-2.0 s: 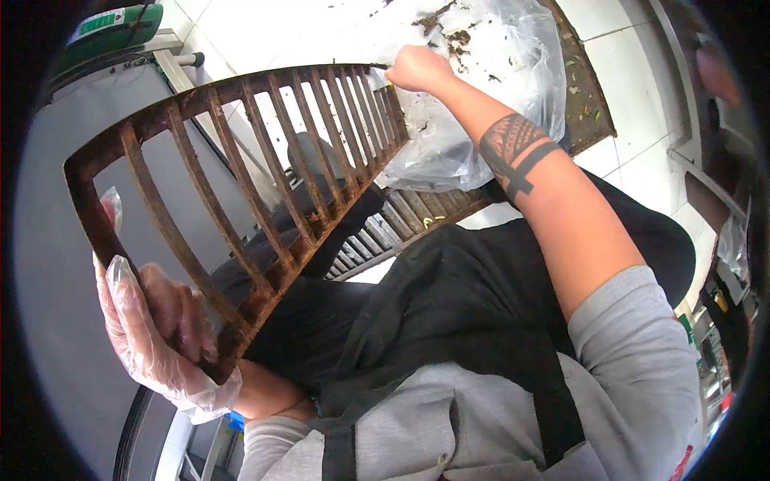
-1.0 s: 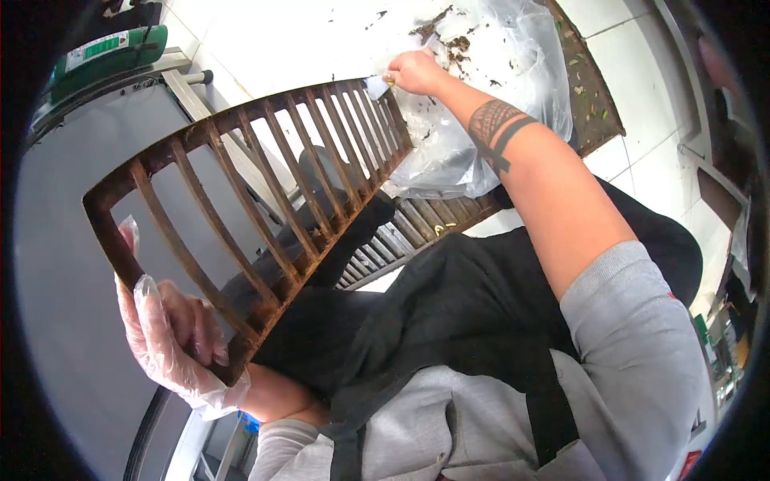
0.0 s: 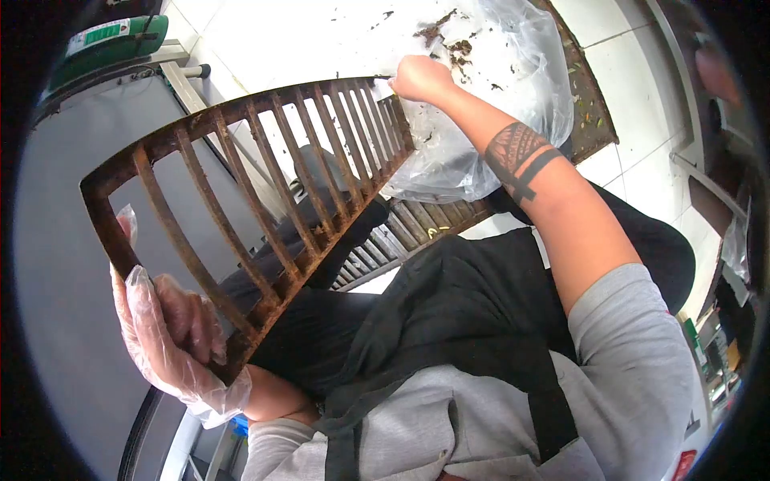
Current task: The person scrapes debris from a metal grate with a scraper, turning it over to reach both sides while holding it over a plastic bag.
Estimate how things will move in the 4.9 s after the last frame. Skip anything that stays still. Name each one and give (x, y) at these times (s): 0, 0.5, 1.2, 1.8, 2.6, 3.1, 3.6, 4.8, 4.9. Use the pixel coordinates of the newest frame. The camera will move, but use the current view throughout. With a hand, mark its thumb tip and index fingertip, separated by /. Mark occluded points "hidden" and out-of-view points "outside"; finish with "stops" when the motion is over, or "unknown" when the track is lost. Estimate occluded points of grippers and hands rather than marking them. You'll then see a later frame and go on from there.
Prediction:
rusty brown metal grate: (277, 178) (278, 181) (283, 172) (253, 201) (268, 179) (266, 182) (273, 181) stops
metal scraper with yellow handle: (387, 85) (384, 82) (383, 80) (386, 93) (381, 92) (380, 78) (414, 67) (429, 131) (429, 149)
left hand: (132, 279)/(124, 228) (138, 282)/(121, 237) (137, 279)/(123, 230) (130, 291)/(140, 258) (143, 294)/(126, 244) (141, 295)/(128, 245) (140, 291)/(125, 240) (139, 292)/(129, 236) (138, 286)/(125, 231)
right hand: (399, 83)/(407, 80) (388, 78)/(399, 79) (384, 73)/(399, 73) (390, 101)/(393, 107) (386, 100)/(389, 94) (396, 83)/(393, 77) (416, 79)/(419, 73) (432, 141)/(434, 138) (430, 149)/(431, 145)

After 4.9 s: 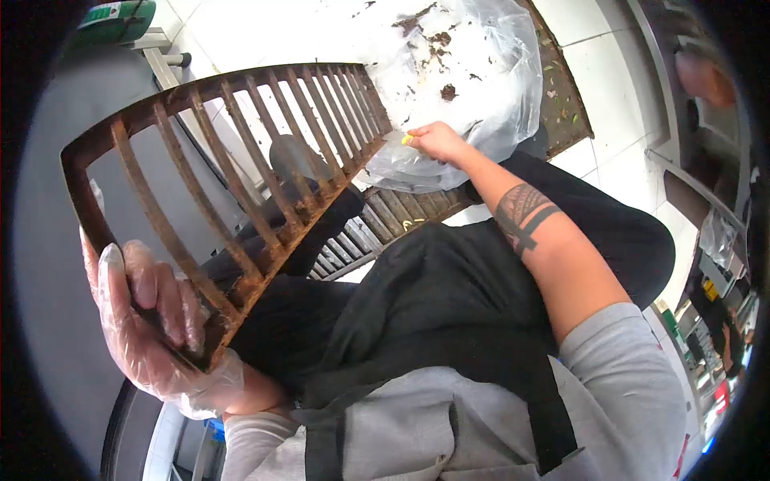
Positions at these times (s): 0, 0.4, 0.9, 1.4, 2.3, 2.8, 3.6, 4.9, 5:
metal scraper with yellow handle: (404, 139) (378, 101) (398, 134) (384, 107) (385, 102) (380, 91) (398, 111) (387, 129) (388, 130)
left hand: (107, 266)/(97, 210) (116, 253)/(88, 221) (119, 268)/(97, 218) (127, 279)/(102, 254) (134, 280)/(107, 246) (130, 265)/(97, 244) (105, 263)/(103, 222) (114, 265)/(96, 238) (115, 269)/(95, 235)
right hand: (406, 139)/(407, 135) (383, 105)/(387, 114) (401, 143)/(404, 139) (389, 117)/(391, 113) (388, 107)/(390, 104) (383, 94)/(385, 92) (408, 114)/(406, 108) (409, 129)/(389, 124) (407, 131)/(388, 124)

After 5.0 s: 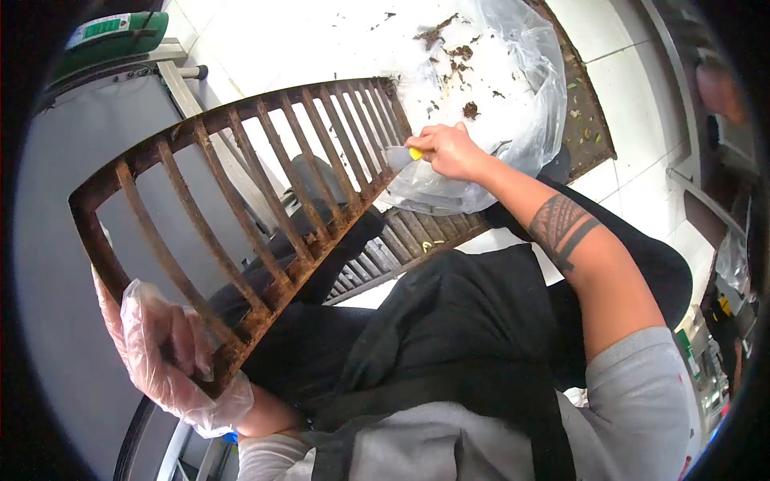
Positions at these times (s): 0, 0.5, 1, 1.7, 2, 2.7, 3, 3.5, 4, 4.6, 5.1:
rusty brown metal grate: (262, 184) (259, 190) (244, 194) (243, 199) (244, 197) (245, 199) (243, 199) (249, 207) (246, 208) (237, 213) (216, 219)
metal scraper with yellow handle: (409, 154) (411, 163) (399, 162) (399, 162) (393, 172) (389, 162) (382, 177) (391, 187) (390, 183) (391, 185) (370, 201)
right hand: (428, 155)/(409, 148) (424, 171)/(409, 155) (422, 162)/(401, 154) (421, 161)/(399, 150) (420, 175)/(396, 163) (416, 169)/(391, 156) (410, 187)/(378, 175) (408, 191)/(387, 174) (419, 187)/(393, 172) (418, 195)/(396, 176) (406, 203)/(374, 190)

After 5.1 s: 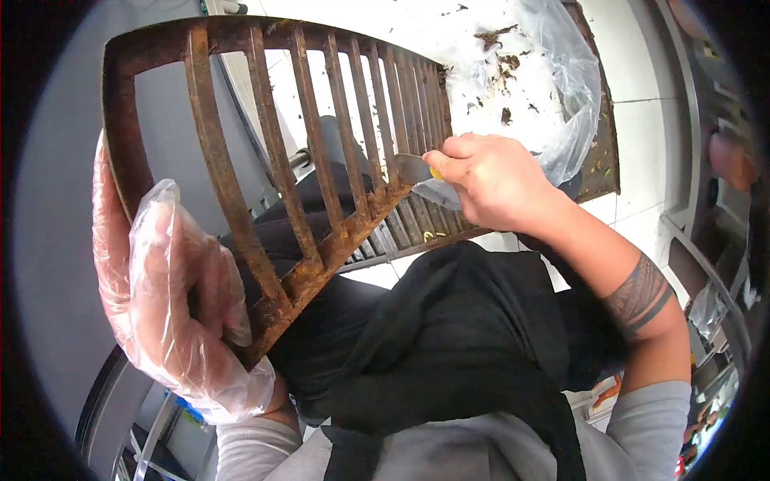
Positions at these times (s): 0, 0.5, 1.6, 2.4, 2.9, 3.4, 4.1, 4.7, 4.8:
rusty brown metal grate: (303, 126) (322, 133) (327, 135) (322, 139) (326, 139) (324, 134) (315, 140) (316, 137) (308, 136)
metal scraper with yellow handle: (427, 171) (433, 174) (431, 180) (416, 177) (437, 183) (432, 182) (425, 187) (412, 183) (398, 184)
left hand: (151, 205)/(133, 153) (159, 199)/(126, 142) (169, 205)/(127, 144) (174, 200)/(138, 144) (172, 199)/(134, 144) (177, 193)/(142, 140) (177, 196)/(140, 145) (178, 188)/(144, 130) (176, 186)/(144, 133)
right hand: (462, 181)/(435, 160) (458, 185)/(439, 163) (459, 191)/(439, 170) (460, 195)/(430, 171) (456, 198)/(444, 173) (450, 193)/(441, 170) (451, 198)/(436, 180) (444, 199)/(429, 180) (444, 199)/(423, 177)

